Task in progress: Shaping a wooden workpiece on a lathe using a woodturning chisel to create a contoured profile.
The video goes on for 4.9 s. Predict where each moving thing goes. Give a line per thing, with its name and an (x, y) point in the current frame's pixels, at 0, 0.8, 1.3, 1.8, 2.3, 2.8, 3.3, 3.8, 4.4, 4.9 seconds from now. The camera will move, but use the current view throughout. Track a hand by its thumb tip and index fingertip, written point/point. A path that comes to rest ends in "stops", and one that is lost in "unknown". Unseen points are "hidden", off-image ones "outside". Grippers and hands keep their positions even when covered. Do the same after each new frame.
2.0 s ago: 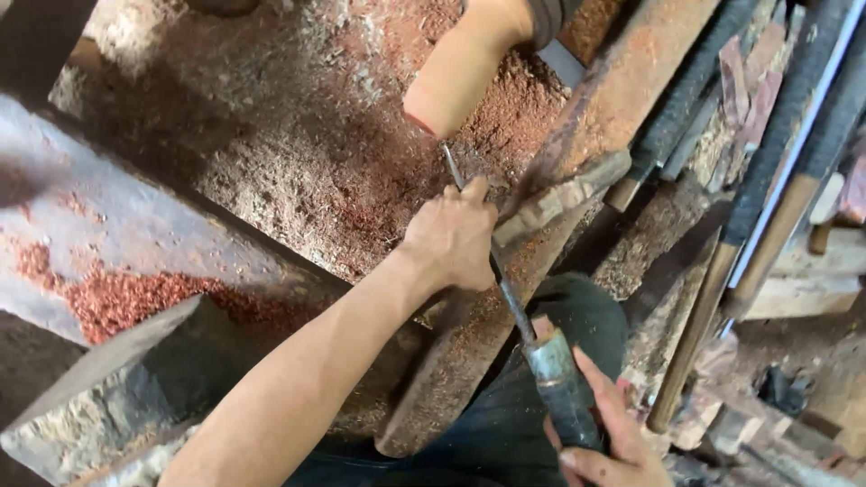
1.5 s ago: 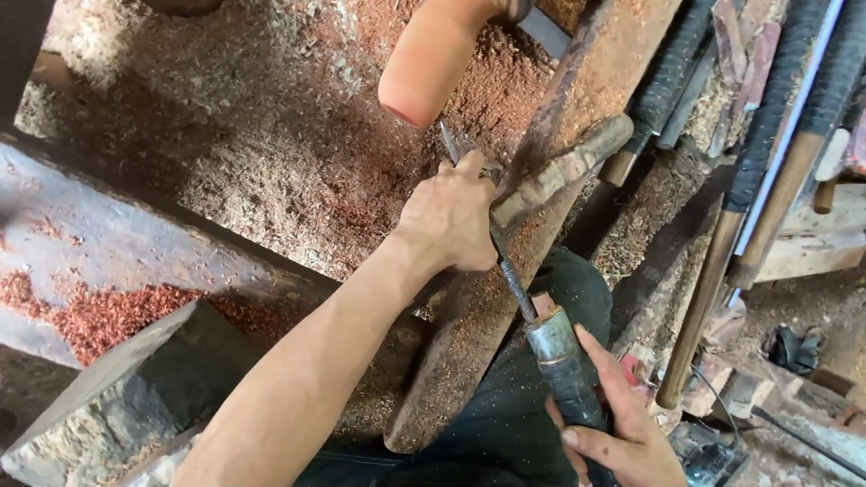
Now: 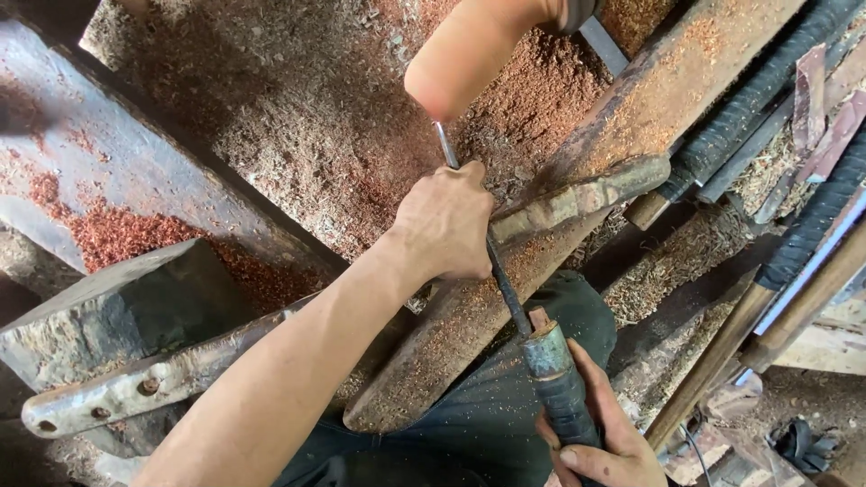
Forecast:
woodturning chisel with black wrapped handle: (544, 352) (527, 358) (533, 358) (547, 349) (625, 383) (636, 356) (598, 320) (588, 320) (570, 328) (567, 331)
long tool rest bar with holes: (309, 311) (309, 311) (309, 311) (309, 311) (309, 311) (309, 311) (343, 291) stops
left hand: (482, 268)/(466, 234) (465, 256)/(463, 239) (476, 252)/(473, 232) (481, 261)/(465, 234) (441, 150)/(385, 68) (478, 163)/(470, 99) (499, 213)/(503, 190) (490, 207)/(496, 187) stops
right hand: (561, 442)/(563, 342) (525, 451)/(554, 355) (537, 452)/(554, 351) (564, 442)/(561, 340) (636, 400)/(630, 373) (668, 343)/(625, 376) (639, 399)/(614, 296) (619, 403)/(603, 307) (590, 409)/(586, 325) (586, 412)/(585, 327)

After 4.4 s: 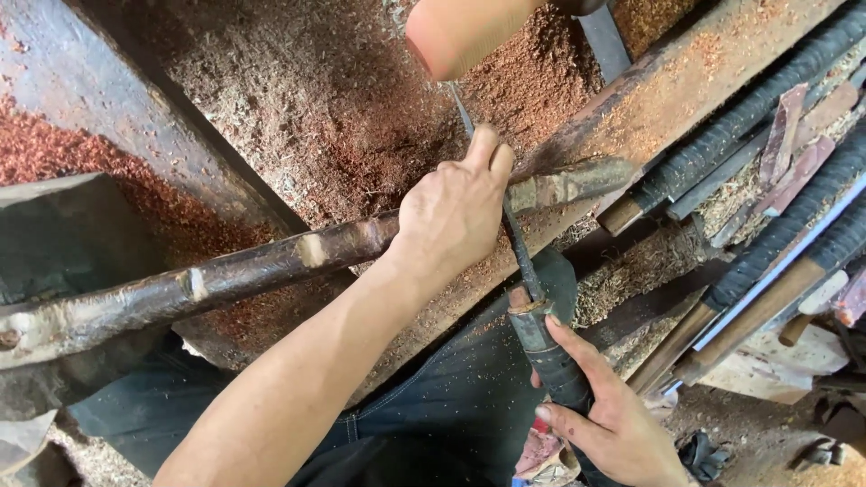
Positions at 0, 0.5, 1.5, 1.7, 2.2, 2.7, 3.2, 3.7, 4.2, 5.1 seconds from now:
woodturning chisel with black wrapped handle: (536, 322) (532, 324) (551, 312) (547, 316) (527, 321) (526, 335) (671, 312) (658, 267) (642, 262) (654, 258)
long tool rest bar with holes: (298, 254) (298, 254) (298, 254) (298, 254) (298, 254) (298, 254) (371, 242) (369, 259) stops
left hand: (472, 189)/(489, 165) (477, 188)/(491, 167) (469, 194)/(486, 161) (472, 191)/(486, 162) (473, 191)/(492, 159) (455, 227)/(481, 188) (441, 242)/(357, 229) (538, 142)/(534, 123) (536, 140)/(533, 115) (528, 147)/(531, 119)
right hand: (542, 405)/(549, 322) (537, 408)/(547, 324) (572, 394)/(570, 307) (563, 394)/(561, 313) (529, 404)/(541, 322) (530, 411)/(552, 323) (735, 390)/(687, 297) (696, 361)/(662, 256) (683, 353)/(654, 254) (701, 349)/(669, 250)

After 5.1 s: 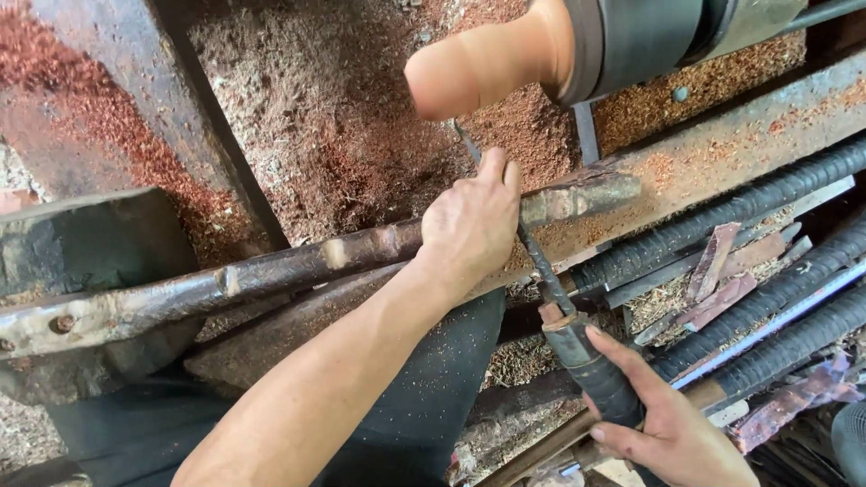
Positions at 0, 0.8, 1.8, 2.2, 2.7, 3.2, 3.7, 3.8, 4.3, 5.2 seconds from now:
woodturning chisel with black wrapped handle: (570, 338) (550, 343) (547, 341) (562, 334) (569, 326) (548, 337) (531, 342) (527, 342) (541, 338) (543, 338)
right hand: (592, 435)/(589, 336) (560, 430)/(567, 342) (555, 430)/(564, 340) (582, 418)/(578, 329) (592, 412)/(588, 320) (558, 422)/(567, 335) (531, 431)/(545, 340) (526, 429)/(541, 342) (553, 423)/(557, 335) (552, 415)/(557, 332)

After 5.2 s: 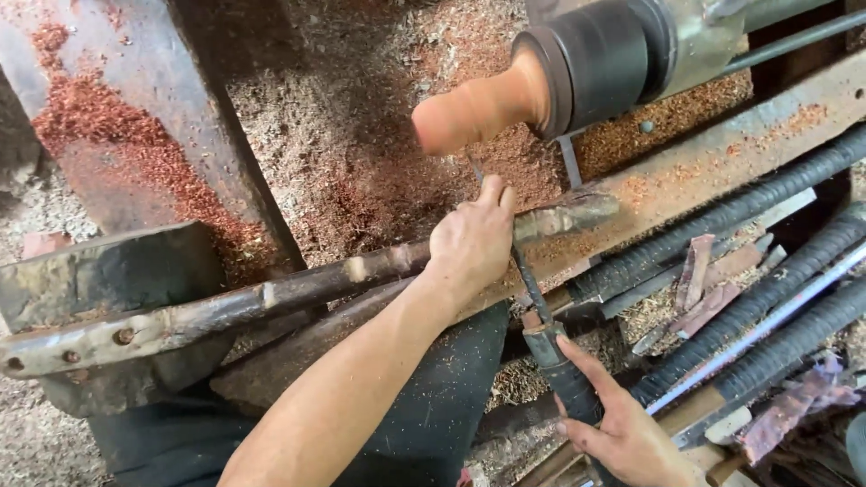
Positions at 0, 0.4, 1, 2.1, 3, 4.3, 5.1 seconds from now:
woodturning chisel with black wrapped handle: (545, 344) (538, 343) (539, 341) (551, 336) (529, 344) stops
right hand: (559, 418)/(559, 341) (548, 419)/(552, 344) (549, 419)/(553, 343) (566, 419)/(562, 337) (531, 425)/(540, 347) (519, 425)/(529, 348) (527, 427)/(530, 345)

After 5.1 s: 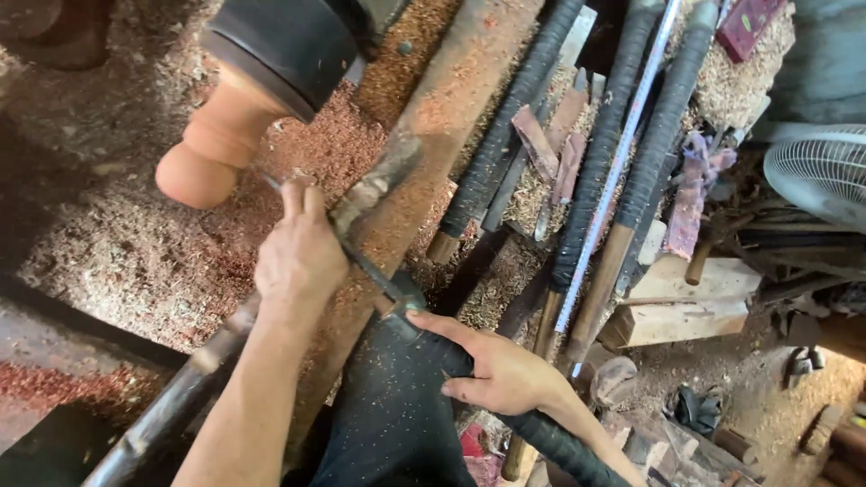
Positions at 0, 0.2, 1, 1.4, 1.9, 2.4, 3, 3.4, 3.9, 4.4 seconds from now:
left hand: (323, 238)/(319, 211) (321, 244)/(312, 209) (309, 255)/(311, 204) (317, 239)/(322, 212) (313, 244)/(306, 206) (312, 237)/(310, 208) (312, 240)/(309, 203) stops
right hand: (445, 386)/(411, 315) (456, 378)/(415, 310) (441, 390)/(409, 316) (440, 388)/(410, 324) (460, 368)/(418, 310) (438, 382)/(419, 314) (461, 370)/(429, 303) (451, 375)/(426, 307) (463, 366)/(429, 300) (464, 368)/(428, 302)

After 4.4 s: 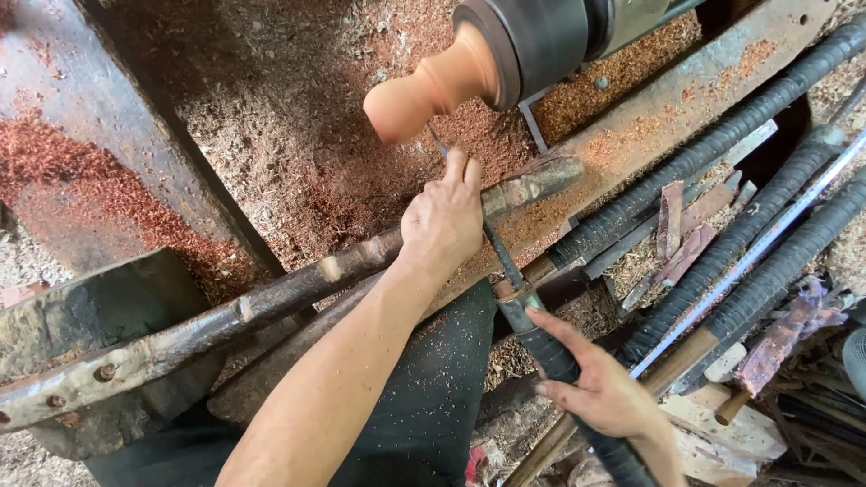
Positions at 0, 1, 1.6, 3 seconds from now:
woodturning chisel with black wrapped handle: (521, 307) (523, 306) (526, 305) (544, 294)
right hand: (538, 389)/(527, 313) (544, 383)/(531, 310) (545, 381)/(530, 307) (579, 370)/(548, 298)

